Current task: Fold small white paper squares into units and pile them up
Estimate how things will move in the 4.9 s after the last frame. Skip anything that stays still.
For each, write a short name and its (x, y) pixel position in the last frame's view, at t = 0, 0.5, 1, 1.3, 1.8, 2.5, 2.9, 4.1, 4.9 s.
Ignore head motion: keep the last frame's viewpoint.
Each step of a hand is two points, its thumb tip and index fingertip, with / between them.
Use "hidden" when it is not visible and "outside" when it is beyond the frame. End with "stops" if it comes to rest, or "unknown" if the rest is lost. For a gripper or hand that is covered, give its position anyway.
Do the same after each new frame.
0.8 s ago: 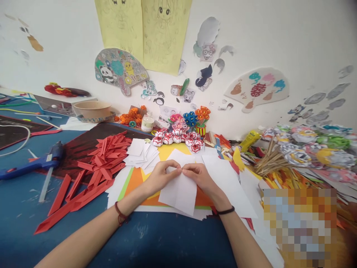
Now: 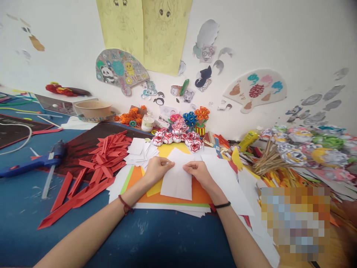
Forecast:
white paper square: (177, 181) (176, 180) (178, 173) (178, 171) (175, 170) (176, 170) (176, 176) (177, 172) (177, 167)
left hand: (175, 163)/(173, 167) (173, 163)/(172, 165) (172, 159)/(172, 159) (174, 161)/(171, 162) (170, 160)/(170, 163) (171, 160)/(169, 165) (176, 164)/(172, 168) (175, 162)/(171, 166) (172, 162)/(168, 169)
right hand: (183, 167)/(183, 169) (184, 167)/(183, 169) (184, 168)/(182, 156) (185, 165)/(187, 158) (182, 167)/(181, 167) (184, 165)/(181, 164) (182, 166)/(181, 166) (180, 172)/(178, 166) (181, 168)/(179, 163)

